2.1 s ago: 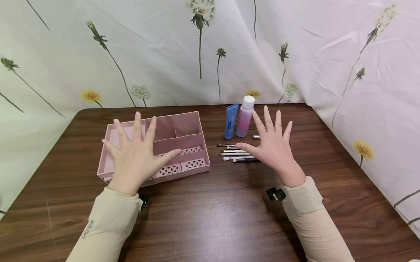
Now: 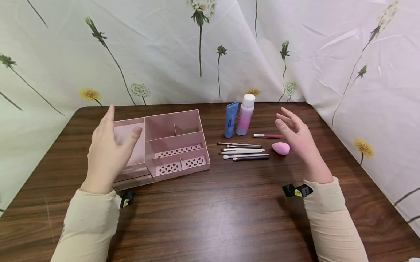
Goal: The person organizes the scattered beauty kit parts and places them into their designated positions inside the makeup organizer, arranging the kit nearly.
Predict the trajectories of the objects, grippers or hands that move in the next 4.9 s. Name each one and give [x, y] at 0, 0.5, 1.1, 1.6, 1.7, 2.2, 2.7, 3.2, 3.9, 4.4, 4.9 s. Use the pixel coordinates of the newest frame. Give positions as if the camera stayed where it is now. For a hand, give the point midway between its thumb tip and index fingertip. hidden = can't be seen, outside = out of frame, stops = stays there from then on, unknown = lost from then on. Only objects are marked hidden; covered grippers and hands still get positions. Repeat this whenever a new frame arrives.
pink makeup sponge: [281, 148] [281, 148] [281, 148] [281, 148] [281, 148] [281, 148] [280, 148] [281, 147] [282, 144] [283, 137] [281, 130]
left hand: [117, 114] [97, 114] [88, 119] [94, 126] [95, 126] [98, 127] stops
right hand: [270, 114] [276, 119] [277, 126] [277, 132] [276, 134] [273, 139] [272, 144] [270, 146] [272, 144] [272, 137] [272, 129]

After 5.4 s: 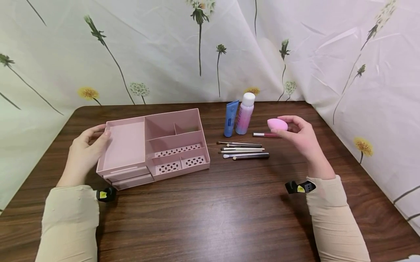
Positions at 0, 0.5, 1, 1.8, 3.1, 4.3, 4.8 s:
pink makeup sponge: [278, 125] [267, 127] [256, 133] [243, 142] [212, 156] [177, 164] [170, 164]
right hand: [267, 126] [256, 128] [246, 133] [233, 143] [202, 159] [165, 168] [158, 166]

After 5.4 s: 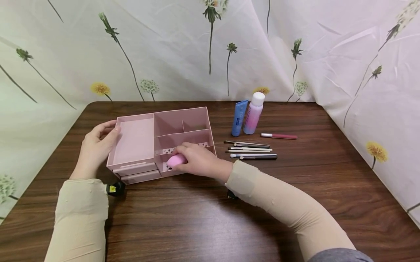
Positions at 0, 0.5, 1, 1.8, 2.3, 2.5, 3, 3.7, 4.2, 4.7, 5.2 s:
right hand: [166, 162] [163, 162] [164, 162] [177, 161] [182, 160] [185, 159] [191, 155] [198, 148] [208, 140] [217, 133] [231, 126]

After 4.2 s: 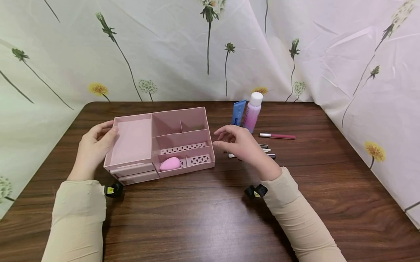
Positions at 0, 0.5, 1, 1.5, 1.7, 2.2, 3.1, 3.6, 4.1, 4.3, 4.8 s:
right hand: [206, 139] [215, 133] [229, 126] [243, 120] [248, 119] [255, 123] [261, 131] [263, 134] [263, 137] stops

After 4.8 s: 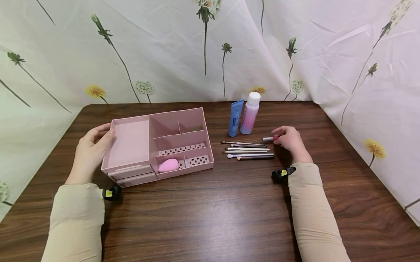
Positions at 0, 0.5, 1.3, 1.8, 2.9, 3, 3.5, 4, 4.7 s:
red lip gloss with silver cap: [276, 138] [276, 125] [268, 118] [259, 117] [233, 124] [229, 127] [213, 133] [198, 134] [179, 139]
right hand: [265, 138] [264, 125] [256, 117] [248, 115] [223, 127] [219, 129] [203, 135] [190, 135] [172, 140]

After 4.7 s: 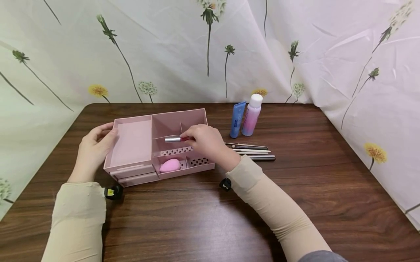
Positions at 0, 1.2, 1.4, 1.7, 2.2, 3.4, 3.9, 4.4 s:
right hand: [175, 140] [172, 146] [173, 146] [172, 146] [175, 145] [205, 126] [226, 109] [227, 109]

